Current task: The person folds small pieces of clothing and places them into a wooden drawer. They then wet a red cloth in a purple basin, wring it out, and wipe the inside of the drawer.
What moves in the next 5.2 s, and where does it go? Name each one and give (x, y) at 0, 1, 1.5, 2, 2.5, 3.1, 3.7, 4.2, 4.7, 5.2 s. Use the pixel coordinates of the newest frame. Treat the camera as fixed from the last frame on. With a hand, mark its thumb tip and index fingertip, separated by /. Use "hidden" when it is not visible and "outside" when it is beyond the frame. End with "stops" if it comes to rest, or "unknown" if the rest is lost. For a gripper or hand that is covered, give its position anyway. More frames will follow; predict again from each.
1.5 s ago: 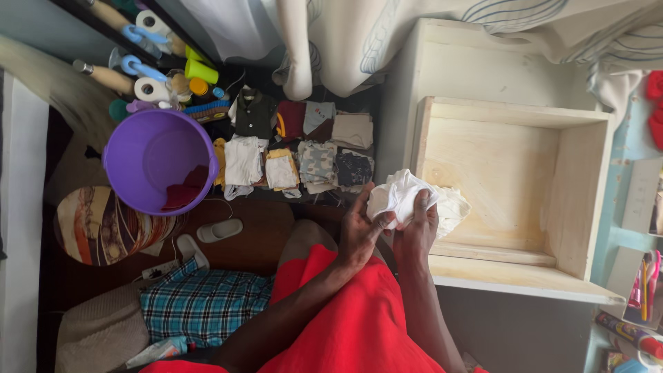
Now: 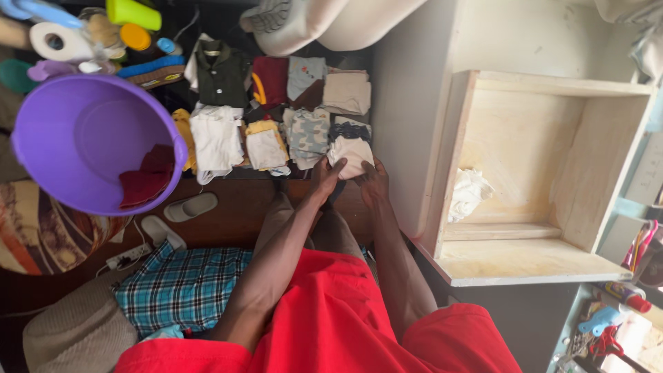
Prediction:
small pinkish-white folded garment: (350, 156) (344, 140) stops
cream folded garment: (468, 194) (468, 194) (468, 194) (474, 203) (482, 217) (479, 211) (476, 207) (479, 210) (619, 258) (369, 237)
left hand: (345, 157)/(344, 152) (337, 142)/(340, 138) (488, 228)/(490, 216) (482, 198)/(494, 182) (510, 217)/(504, 208) (493, 204)/(497, 193) (482, 214)/(475, 190) (499, 213)/(495, 192) outside/(661, 243) (354, 237)/(353, 219)
right hand: (364, 161)/(364, 152) (367, 154)/(369, 144) (543, 263)/(554, 237) (652, 325)/outside (635, 281)/(643, 261) (633, 281)/(640, 263) (631, 278)/(637, 259) (637, 275)/(637, 254) (653, 275)/(649, 238) (398, 240)/(392, 215)

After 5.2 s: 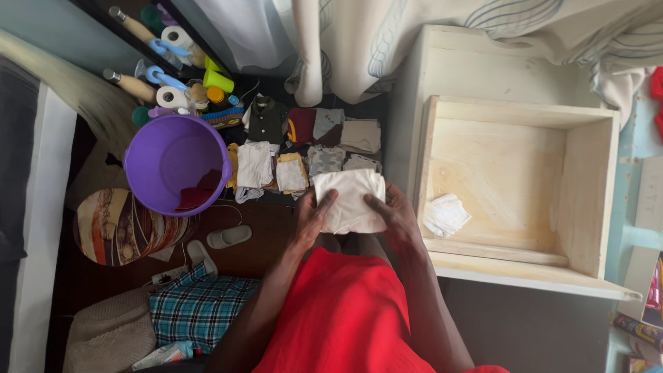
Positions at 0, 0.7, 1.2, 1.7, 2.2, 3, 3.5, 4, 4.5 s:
cream folded garment: (350, 201) (269, 121) (272, 116) (265, 120) stops
small white folded garment: (446, 214) (446, 214) (446, 214) (446, 214) (446, 214) (446, 214) (449, 226) (489, 217) (467, 174)
left hand: (336, 193)/(340, 189) (252, 129)/(244, 107) (254, 126)/(254, 113) (265, 117)/(266, 109) (322, 196)/(337, 198) (554, 256)/(528, 273) (452, 230)/(456, 194) (492, 223)/(485, 209) (472, 167)/(472, 162)
right hand: (367, 194)/(367, 184) (276, 123)/(277, 114) (283, 122)/(284, 117) (287, 127)/(284, 124) (331, 187)/(336, 174) (452, 230)/(457, 208) (518, 210)/(515, 197) (526, 205)/(530, 198) (484, 177)/(477, 175)

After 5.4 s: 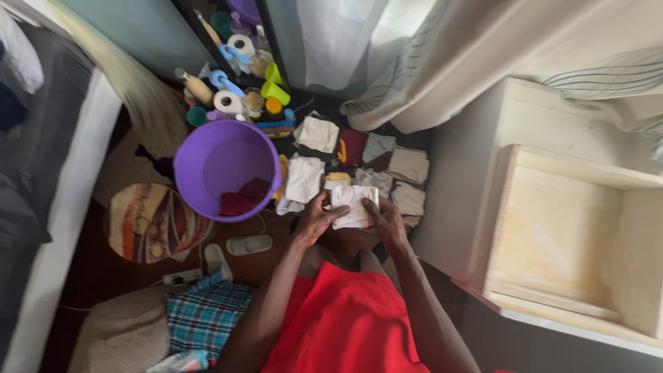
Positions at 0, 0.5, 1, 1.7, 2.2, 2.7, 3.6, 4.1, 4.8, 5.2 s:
small white folded garment: (354, 205) (322, 152) (327, 127) (318, 115) stops
dark red cloth: (243, 198) (243, 198) (243, 198) (243, 198) (257, 188) (240, 167) (247, 167) (249, 170) (256, 169) (265, 184)
left hand: (348, 210)/(342, 195) (311, 155)/(311, 152) (318, 128)/(315, 120) (250, 175)/(247, 171) (231, 175)/(231, 174) (228, 156)/(223, 152) (211, 161)/(205, 148) (237, 177)/(236, 172) (237, 154)/(256, 157) (247, 167)/(257, 170)
right hand: (365, 201)/(360, 201) (334, 155)/(335, 156) (338, 133)/(340, 133) (264, 162)/(264, 159) (251, 176)/(251, 168) (233, 149)/(227, 140) (272, 149)/(271, 146) (263, 169)/(259, 151) (238, 153)/(247, 146) (251, 154)/(252, 168)

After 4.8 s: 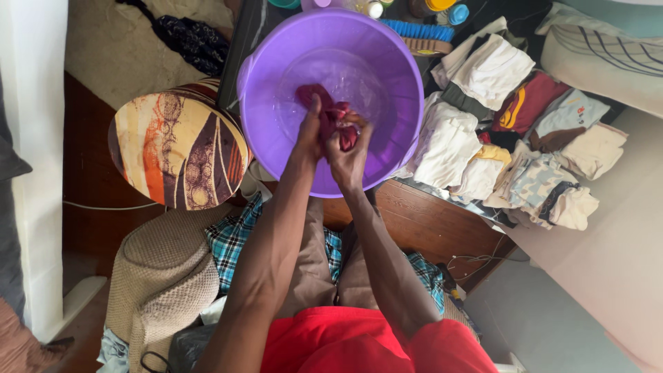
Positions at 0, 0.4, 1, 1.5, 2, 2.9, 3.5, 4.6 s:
dark red cloth: (331, 117) (332, 124) (324, 97) (324, 129) (327, 122) (330, 112) (343, 125) (357, 135)
left hand: (312, 97)/(342, 108) (313, 103)/(329, 111) (299, 99)/(306, 103) (309, 103)/(326, 112) (316, 105)/(325, 115) (321, 120)/(313, 122) (309, 123)/(317, 135) (360, 153)/(353, 147)
right hand: (336, 136)/(351, 119) (338, 107)/(333, 127) (341, 136)/(346, 108) (314, 145)/(325, 142) (333, 97)/(332, 104) (368, 128)/(341, 131) (340, 119)/(326, 121) (361, 127)/(346, 128)

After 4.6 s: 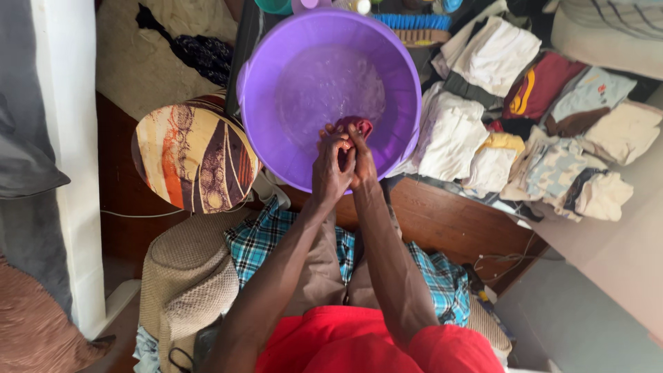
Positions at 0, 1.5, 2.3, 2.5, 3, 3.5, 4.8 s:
dark red cloth: (350, 135) (335, 113) (352, 107) (369, 115) (351, 153) (348, 106) (357, 129)
left hand: (353, 152)/(344, 146) (323, 106)/(324, 99) (339, 129)/(352, 76) (343, 120)/(371, 110) (362, 141)/(346, 130) (336, 100)/(340, 92) (353, 134)/(346, 107)
right hand: (354, 127)/(340, 129) (324, 125)/(338, 118) (351, 118)/(354, 97) (352, 134)/(360, 138) (339, 170)/(326, 178) (344, 114)/(344, 120) (362, 146)/(379, 121)

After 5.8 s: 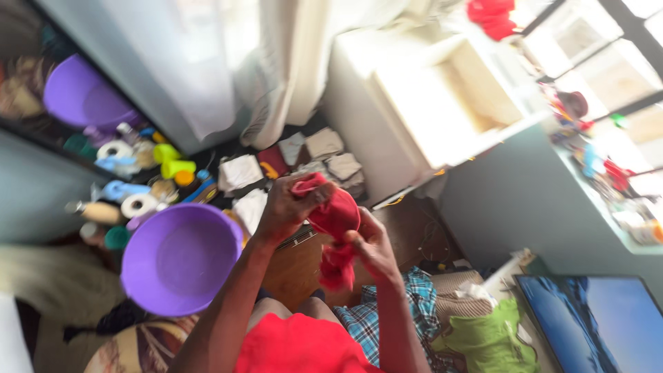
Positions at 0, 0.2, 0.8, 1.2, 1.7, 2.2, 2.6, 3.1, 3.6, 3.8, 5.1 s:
dark red cloth: (334, 223) (388, 196) (511, 111) (520, 81) outside (501, 13) outside (520, 6) (505, 40) (494, 56) (441, 91)
left hand: (328, 191)/(330, 196) (400, 196)/(401, 182) (456, 58)/(456, 70) (507, 40)/(498, 36) outside outside outside outside (485, 41)/(475, 25) (462, 67)/(456, 67) (430, 58)/(417, 47)
right hand: (350, 233)/(338, 209) (412, 201)/(397, 188) (600, 114)/(578, 105) (601, 87)/(586, 87) (504, 53)/(484, 58) (519, 28)/(496, 38) (558, 2)/(545, 11) outside/(555, 5) (548, 28)/(546, 25) (543, 55)/(539, 54) (435, 99)/(423, 87)

